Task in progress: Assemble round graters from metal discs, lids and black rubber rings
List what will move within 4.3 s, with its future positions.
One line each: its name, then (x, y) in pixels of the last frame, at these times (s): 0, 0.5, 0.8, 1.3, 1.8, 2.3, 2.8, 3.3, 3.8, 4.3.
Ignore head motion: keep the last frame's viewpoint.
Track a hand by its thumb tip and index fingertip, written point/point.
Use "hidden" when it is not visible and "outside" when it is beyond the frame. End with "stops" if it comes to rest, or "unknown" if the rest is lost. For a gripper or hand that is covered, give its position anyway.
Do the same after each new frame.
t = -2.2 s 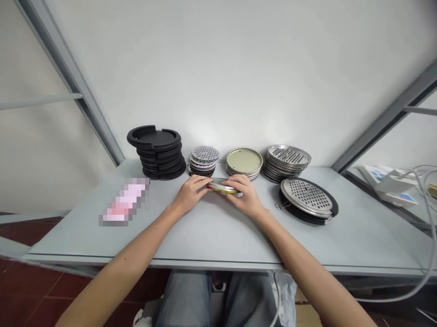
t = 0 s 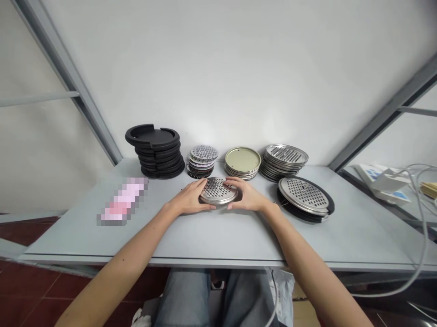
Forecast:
round tin with perforated silver lid: (218, 191) (218, 193) (221, 196) (224, 193) (224, 193) (224, 193) (224, 193) (224, 193) (224, 193) (233, 195)
black rubber ring holder: (152, 136) (152, 136) (152, 136) (152, 136) (152, 136) (153, 134) (145, 136) (153, 132) (190, 192) (190, 198)
left hand: (215, 209)/(208, 179) (215, 211)/(208, 180) (218, 208)/(215, 183) (216, 202)/(214, 182) (169, 151)/(172, 141) (139, 146)/(141, 138) (129, 144)/(132, 137) (137, 142)/(140, 133) (178, 211)/(186, 204) (187, 216)/(192, 196)
right hand: (227, 206)/(223, 183) (224, 205)/(221, 185) (222, 198)/(221, 181) (223, 197)/(222, 182) (226, 194)/(224, 181) stops

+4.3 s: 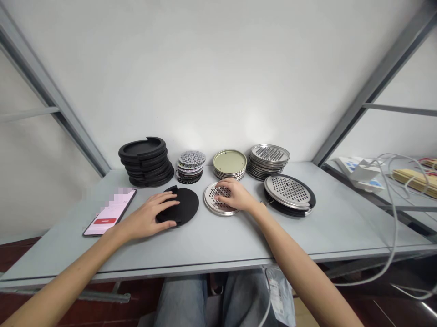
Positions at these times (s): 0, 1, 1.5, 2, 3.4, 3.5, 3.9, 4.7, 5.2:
round tin with perforated silver lid: (221, 198) (222, 198) (224, 199) (215, 199) (206, 193) (204, 195) (205, 194) (206, 191) (206, 190)
black rubber ring holder: (178, 205) (182, 200) (181, 201) (172, 200) (169, 199) stops
left hand: (174, 223)/(180, 203) (205, 216)/(208, 194) (205, 219)/(207, 194) (198, 217)/(199, 192) (193, 206)/(192, 190) (192, 207)/(192, 192) (193, 209)/(192, 190) (191, 200)/(194, 187) (192, 202)/(195, 188)
right hand: (215, 198)/(215, 189) (221, 188)/(221, 187) (227, 183)/(227, 180) (225, 184)/(225, 181) (216, 188)/(216, 182) (215, 189)/(214, 183) (215, 192)/(214, 183) (218, 188)/(218, 178) (219, 186)/(220, 177)

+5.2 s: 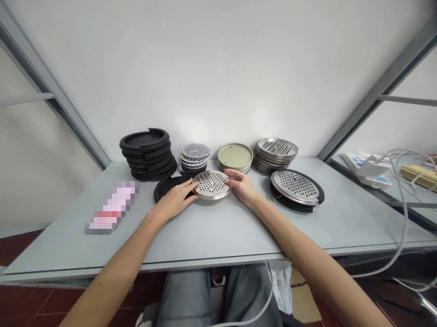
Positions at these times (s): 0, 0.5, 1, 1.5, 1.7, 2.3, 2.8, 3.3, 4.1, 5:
round tin with perforated silver lid: (212, 184) (212, 183) (213, 180) (208, 185) (208, 186) (211, 185) (209, 196) stops
black rubber ring holder: (175, 192) (175, 192) (175, 192) (175, 192) (175, 192) (184, 192) (200, 198) (201, 198) (205, 196) (209, 196)
left hand: (197, 196)/(200, 182) (197, 195)/(197, 178) (197, 195)/(201, 174) (194, 180)/(188, 169) (193, 180)/(188, 170) (187, 183)/(185, 176) (205, 199)/(199, 182) (205, 200)/(200, 181) (201, 214)/(199, 181) (201, 214)/(201, 180)
right hand: (225, 181)/(226, 171) (226, 180)/(226, 171) (228, 176)/(229, 168) (225, 178)/(224, 170) (224, 179)/(222, 171) (225, 179)/(226, 175) (219, 187)/(220, 186) (216, 203)/(213, 181) (218, 214)/(212, 184) (223, 212)/(216, 178)

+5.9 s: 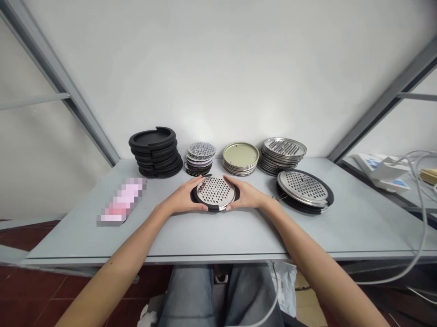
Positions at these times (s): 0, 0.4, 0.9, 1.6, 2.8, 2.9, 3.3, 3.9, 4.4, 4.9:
round tin with perforated silver lid: (216, 192) (216, 190) (217, 187) (217, 179) (214, 178) (213, 180) (213, 180) (214, 183) (215, 184) (216, 187)
black rubber ring holder: (216, 193) (216, 192) (217, 188) (215, 182) (213, 182) (212, 183) (213, 184) (213, 186) stops
left hand: (208, 210)/(205, 177) (207, 207)/(207, 182) (207, 208)/(206, 180) (203, 188)/(208, 178) (203, 186)/(206, 176) (205, 188)/(208, 175) (204, 189)/(210, 178) (206, 193)/(212, 181) (210, 201)/(213, 185) (213, 204)/(216, 192)
right hand: (228, 210)/(224, 175) (227, 210)/(221, 177) (227, 205)/(222, 180) (230, 184)/(228, 170) (232, 181)/(227, 171) (232, 181)/(227, 172) (231, 182)/(226, 174) (230, 186)/(223, 178) (232, 186)/(222, 178) (231, 181)/(224, 175)

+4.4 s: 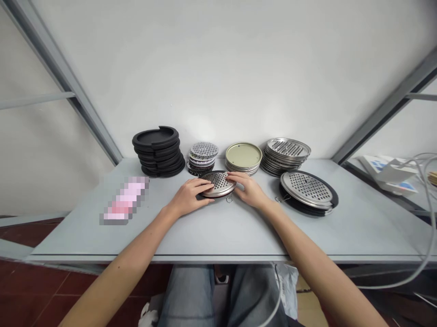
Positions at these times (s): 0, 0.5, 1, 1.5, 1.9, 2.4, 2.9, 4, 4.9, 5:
left hand: (212, 201)/(216, 186) (216, 204)/(219, 192) (219, 203)/(222, 192) (220, 209)/(223, 186) (208, 188)/(206, 176) (208, 192)/(207, 177) (215, 210)/(209, 177) (213, 198)/(202, 171) (205, 189)/(208, 181) (205, 188)/(208, 179)
right hand: (234, 187)/(225, 178) (234, 182)/(227, 175) (227, 189)/(223, 175) (227, 206)/(224, 176) (226, 207)/(226, 176) (228, 207)/(226, 175) (229, 209)/(224, 177) (224, 195)/(216, 185) (234, 187)/(228, 177) (234, 188)/(230, 175)

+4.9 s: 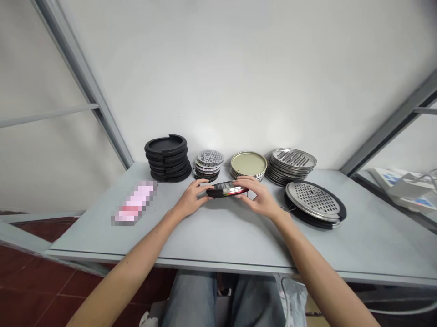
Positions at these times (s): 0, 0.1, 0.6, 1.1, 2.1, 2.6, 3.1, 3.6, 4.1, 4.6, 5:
round tin with perforated silver lid: (227, 187) (227, 187) (223, 191) (230, 195) (324, 187) (350, 183) (322, 193) stops
black rubber ring holder: (227, 191) (226, 190) (222, 195) (228, 199) (320, 192) (346, 187) (320, 198) stops
left hand: (211, 196)/(214, 187) (211, 194)/(214, 186) (219, 208)/(218, 194) (206, 189)/(209, 181) (205, 188)/(210, 185) (208, 190)/(213, 184) stops
right hand: (239, 195)/(234, 184) (239, 195)/(235, 183) (223, 211)/(217, 195) (234, 214)/(227, 200) (325, 211)/(323, 199) (342, 205)/(343, 194) (325, 215)/(324, 201) (325, 213)/(327, 199) (238, 180)/(235, 170) (249, 176)/(248, 175) (256, 167)/(253, 168)

